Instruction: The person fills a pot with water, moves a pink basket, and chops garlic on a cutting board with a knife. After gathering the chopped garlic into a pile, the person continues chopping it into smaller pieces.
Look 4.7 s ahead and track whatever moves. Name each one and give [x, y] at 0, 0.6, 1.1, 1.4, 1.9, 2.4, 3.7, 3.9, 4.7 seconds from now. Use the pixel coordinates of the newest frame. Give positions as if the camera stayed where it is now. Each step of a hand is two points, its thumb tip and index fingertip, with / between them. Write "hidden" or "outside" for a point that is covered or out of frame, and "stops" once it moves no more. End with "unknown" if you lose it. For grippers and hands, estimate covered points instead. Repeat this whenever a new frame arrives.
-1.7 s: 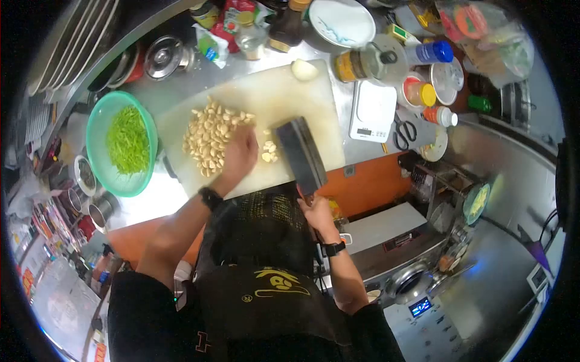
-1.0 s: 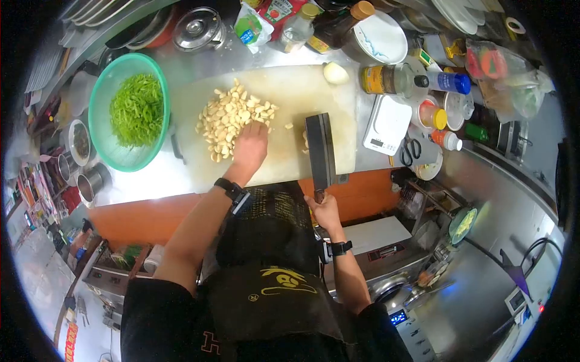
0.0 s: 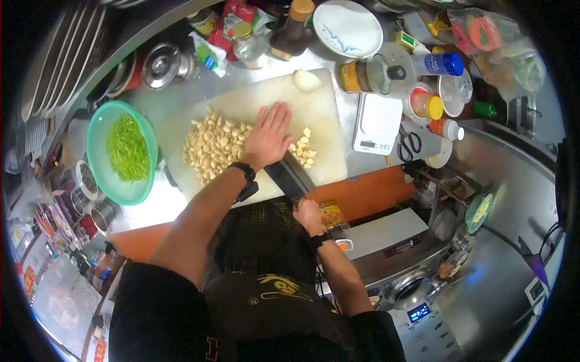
steel cleaver: [287, 174] [293, 173] [312, 164] [308, 161] [297, 161] [279, 170] [277, 175] [281, 173] [301, 170]
left hand: [292, 135]/[287, 109] [263, 148]/[260, 120] [255, 149]/[255, 123] [255, 155]/[261, 133] [238, 142]/[240, 125] [284, 124]/[278, 98] [283, 128]/[282, 103] [284, 127]/[283, 104] [248, 157]/[251, 145]
right hand: [294, 205]/[300, 205] [296, 219]/[302, 219] [298, 210]/[308, 217] [296, 206]/[306, 210] [292, 205]/[301, 206] [281, 208]/[286, 207] [283, 207]/[288, 210] [284, 207]/[291, 207] [298, 218]/[305, 225]

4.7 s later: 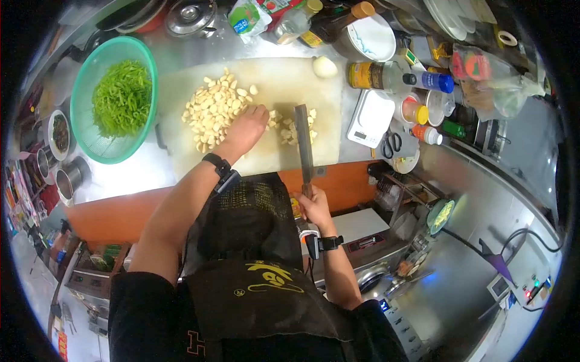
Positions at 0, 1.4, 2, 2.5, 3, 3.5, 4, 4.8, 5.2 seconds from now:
steel cleaver: [304, 146] [297, 146] [307, 147] [290, 150] [281, 153] [273, 157] [270, 159] [296, 157] [302, 154]
left hand: [257, 124]/[263, 113] [291, 77]/[295, 72] [274, 132]/[279, 121] [251, 148]/[251, 134] [239, 142]/[240, 136] [294, 119]/[291, 94] [290, 121]/[290, 96] [275, 143]/[280, 134] [267, 140]/[271, 129]
right hand: [295, 193]/[302, 200] [293, 187]/[302, 188] [296, 189]/[304, 194] [292, 191]/[299, 191] [287, 195]/[295, 193] [280, 188]/[287, 186] [279, 188]/[286, 189] [285, 206]/[294, 208] [287, 203]/[295, 207]

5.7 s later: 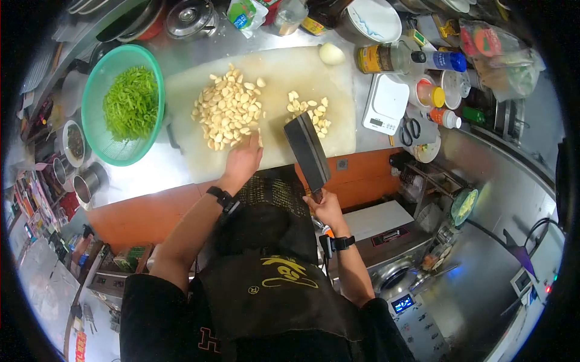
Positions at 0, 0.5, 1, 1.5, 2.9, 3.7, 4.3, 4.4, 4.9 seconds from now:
steel cleaver: [307, 153] [289, 154] [284, 156] [283, 157] [323, 138] [295, 133] [289, 136] [288, 140] [304, 140]
left hand: [261, 149]/[256, 131] [248, 128]/[245, 114] [296, 113]/[292, 87] [294, 119]/[292, 92] [257, 101]/[266, 86] [255, 107]/[259, 98] [299, 89]/[295, 65] [297, 92]/[295, 68] [255, 88]/[258, 79]
right hand: [305, 200]/[314, 200] [301, 193]/[309, 192] [298, 185]/[304, 183] [297, 189]/[304, 183] [311, 186]/[320, 191] [302, 175]/[310, 175] [295, 174]/[303, 172] [295, 175]/[302, 174] [300, 185]/[311, 186]

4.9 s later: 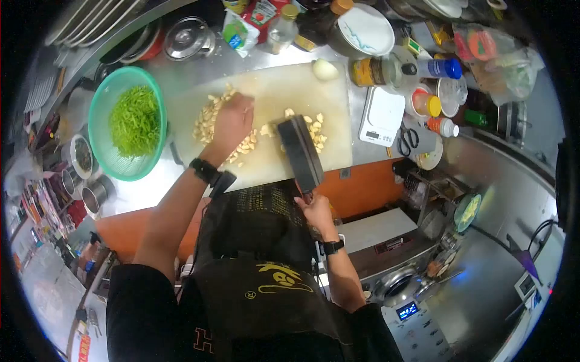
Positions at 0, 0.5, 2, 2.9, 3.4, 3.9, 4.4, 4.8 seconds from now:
steel cleaver: [301, 155] [311, 153] [285, 160] [306, 154] [299, 153] [285, 162] stops
left hand: [250, 108]/[253, 99] [254, 121]/[254, 113] [294, 119]/[289, 94] [261, 147]/[262, 137] [251, 146]/[255, 134] [290, 122]/[284, 99] [298, 128]/[291, 98] [297, 129]/[288, 100]
right hand: [297, 198]/[308, 200] [297, 199]/[308, 204] [296, 193]/[302, 187] [298, 198]/[310, 202] [296, 195]/[306, 197] [295, 195]/[301, 193] [294, 198]/[299, 197] [297, 192]/[301, 189]

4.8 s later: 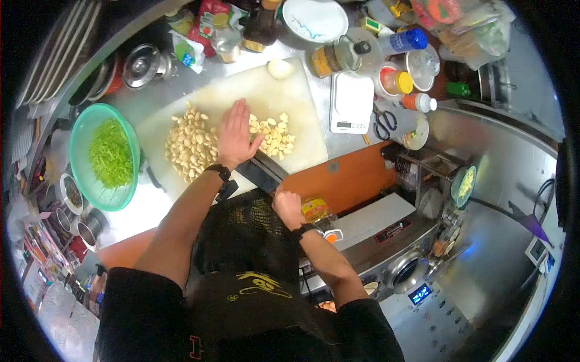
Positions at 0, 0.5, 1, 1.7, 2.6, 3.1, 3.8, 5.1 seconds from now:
steel cleaver: [259, 170] [271, 158] [265, 161] [259, 168] [275, 153] [255, 156] [252, 170] [295, 146]
left hand: [261, 133]/[246, 106] [213, 158]/[213, 150] [214, 150]/[209, 137] [257, 129]/[248, 103] [220, 151]/[223, 133] [227, 134]/[218, 111] [255, 128]/[241, 101] [237, 180]/[229, 152]
right hand: [277, 196]/[280, 192] [273, 208]/[283, 204] [275, 200]/[284, 199] [275, 205]/[281, 198] [273, 198]/[284, 199] [266, 193]/[274, 192] [265, 199]/[270, 195] [291, 189]/[301, 195]

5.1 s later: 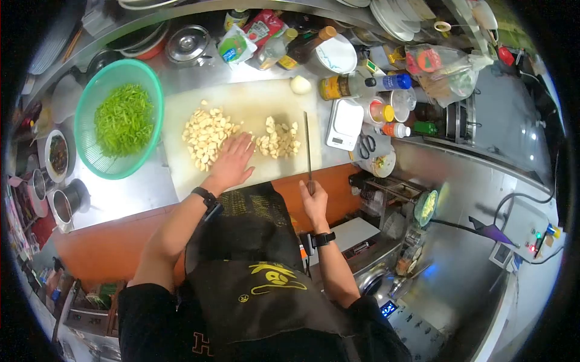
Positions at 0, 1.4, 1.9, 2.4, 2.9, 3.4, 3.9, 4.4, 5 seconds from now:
steel cleaver: [308, 147] [297, 135] [292, 137] [284, 132] [283, 128] [284, 130] [280, 137] stops
crushed garlic cloves: [278, 138] [266, 142] [265, 142] [267, 142] [268, 142] [275, 140] [271, 139] stops
left hand: [252, 169]/[252, 142] [287, 142]/[281, 127] [281, 135]/[283, 129] [281, 133]/[283, 128] [280, 138]/[280, 131] [277, 142]/[277, 131] [282, 157]/[276, 138] [277, 154]/[273, 137] [276, 157]/[272, 141]
right hand: [300, 181]/[306, 189] [310, 162]/[317, 168] [314, 155]/[315, 167] [307, 152]/[309, 164] [305, 148]/[306, 161] [304, 151]/[305, 164] [301, 159]/[303, 171] [294, 155]/[297, 167] [299, 159]/[301, 172]

